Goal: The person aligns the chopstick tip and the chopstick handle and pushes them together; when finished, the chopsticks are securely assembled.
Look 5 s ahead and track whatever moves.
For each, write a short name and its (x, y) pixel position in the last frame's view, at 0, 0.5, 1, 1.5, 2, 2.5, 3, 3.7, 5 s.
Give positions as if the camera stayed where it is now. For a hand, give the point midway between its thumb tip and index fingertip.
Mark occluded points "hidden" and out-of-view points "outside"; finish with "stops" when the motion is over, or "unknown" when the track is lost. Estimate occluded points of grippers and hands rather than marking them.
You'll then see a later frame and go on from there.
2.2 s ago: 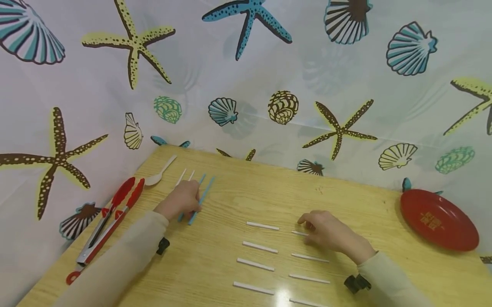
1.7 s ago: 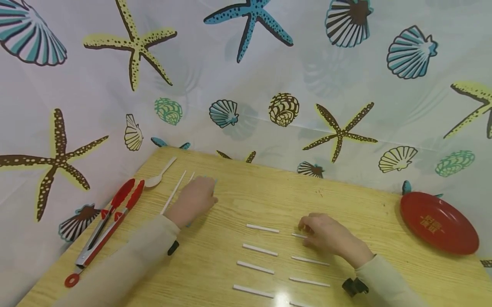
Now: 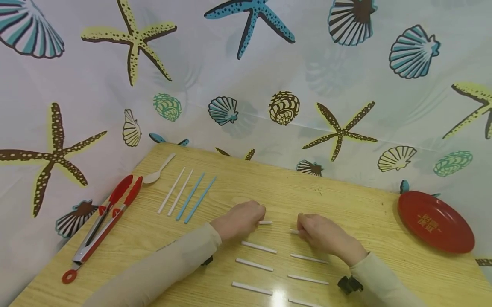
white chopstick handle: (256, 222) (256, 207) (266, 196) (270, 197) (273, 199) (272, 201) (270, 205) (257, 197) (207, 214)
white chopstick tip: (307, 234) (313, 218) (309, 203) (304, 201) (304, 203) (302, 205) (300, 207) (285, 190) (220, 187)
left hand: (245, 215) (245, 204) (254, 193) (258, 194) (258, 196) (257, 196) (255, 202) (244, 196) (202, 201)
right hand: (282, 223) (286, 210) (282, 199) (281, 197) (282, 200) (280, 202) (279, 202) (275, 189) (284, 242)

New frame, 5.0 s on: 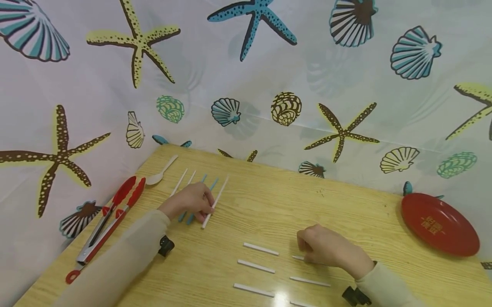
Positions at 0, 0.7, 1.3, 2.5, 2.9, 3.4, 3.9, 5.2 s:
white chopstick handle: (261, 249) (261, 249) (261, 249) (264, 238) (260, 223) (262, 212) (267, 213) (272, 211)
white chopstick tip: (310, 260) (310, 260) (311, 259) (313, 252) (317, 227) (310, 218) (303, 216) (302, 216)
left hand: (204, 203) (202, 204) (226, 206) (251, 229) (251, 217) (250, 207) (256, 208) (259, 206)
right hand: (286, 244) (286, 244) (286, 245) (284, 239) (290, 219) (281, 211) stops

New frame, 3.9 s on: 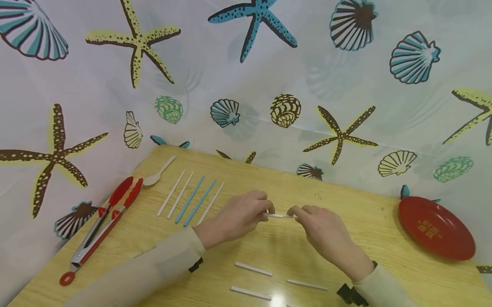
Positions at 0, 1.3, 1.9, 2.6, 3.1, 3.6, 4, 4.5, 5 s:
white chopstick handle: (266, 215) (271, 213) (269, 214) (251, 216) (226, 221) (217, 222) stops
white chopstick tip: (301, 218) (301, 218) (298, 215) (274, 187) (241, 187) (231, 194) stops
left hand: (254, 210) (257, 208) (257, 209) (247, 204) (223, 200) (213, 203) (212, 202) (210, 202) (241, 225)
right hand: (276, 211) (278, 213) (277, 211) (268, 219) (282, 266) stops

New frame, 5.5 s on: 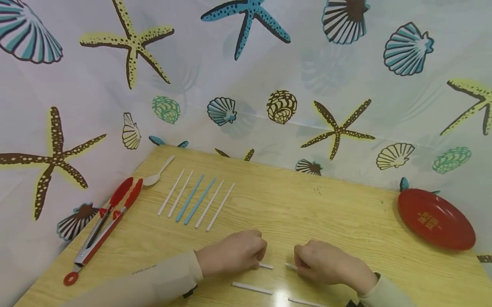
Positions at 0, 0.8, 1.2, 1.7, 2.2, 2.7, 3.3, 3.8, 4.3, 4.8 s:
white chopstick handle: (254, 263) (264, 217) (267, 217) (269, 216) (270, 214) (270, 214) (269, 203) (262, 202) (244, 210) (234, 220)
white chopstick tip: (304, 269) (306, 224) (301, 220) (301, 218) (301, 217) (301, 217) (299, 206) (293, 197) (266, 180) (248, 190)
left hand: (244, 252) (254, 213) (255, 213) (254, 212) (253, 208) (256, 208) (253, 200) (251, 200) (238, 198) (226, 206)
right hand: (282, 256) (280, 219) (278, 215) (279, 214) (278, 212) (279, 212) (275, 203) (274, 195) (270, 242) (282, 283)

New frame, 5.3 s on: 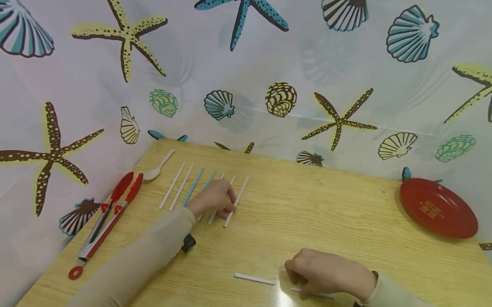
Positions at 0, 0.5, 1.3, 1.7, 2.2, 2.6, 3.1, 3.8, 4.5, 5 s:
white chopstick handle: (255, 279) (255, 279) (255, 279) (256, 278) (256, 279) (255, 277) (256, 240) (264, 189) (271, 190) (274, 190)
white chopstick tip: (312, 293) (312, 293) (312, 293) (313, 293) (313, 292) (312, 292) (316, 246) (314, 197) (305, 193) (306, 195)
left hand: (224, 202) (221, 202) (237, 217) (247, 265) (245, 267) (242, 268) (248, 233) (256, 189) (262, 189) (263, 188)
right hand: (281, 276) (280, 276) (282, 278) (285, 278) (285, 278) (284, 279) (287, 237) (284, 192) stops

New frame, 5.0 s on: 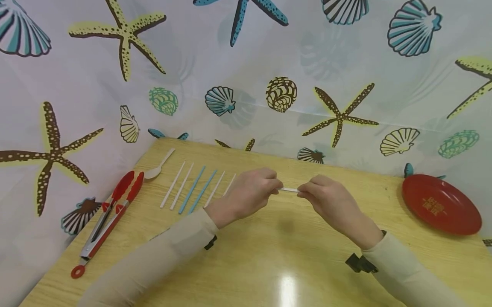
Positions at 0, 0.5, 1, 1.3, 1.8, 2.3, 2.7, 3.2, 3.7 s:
white chopstick handle: (274, 188) (274, 191) (274, 192) (276, 199) (273, 211) (270, 208) (261, 212) (248, 218) (245, 216)
white chopstick tip: (306, 193) (305, 193) (304, 191) (302, 185) (289, 179) (280, 170) (272, 175) (258, 184) (253, 186)
left hand: (263, 187) (262, 188) (258, 190) (265, 198) (266, 199) (259, 198) (251, 200) (239, 203) (236, 202)
right hand: (282, 190) (280, 191) (280, 188) (280, 184) (273, 176) (265, 166) (256, 175) (244, 182) (240, 184)

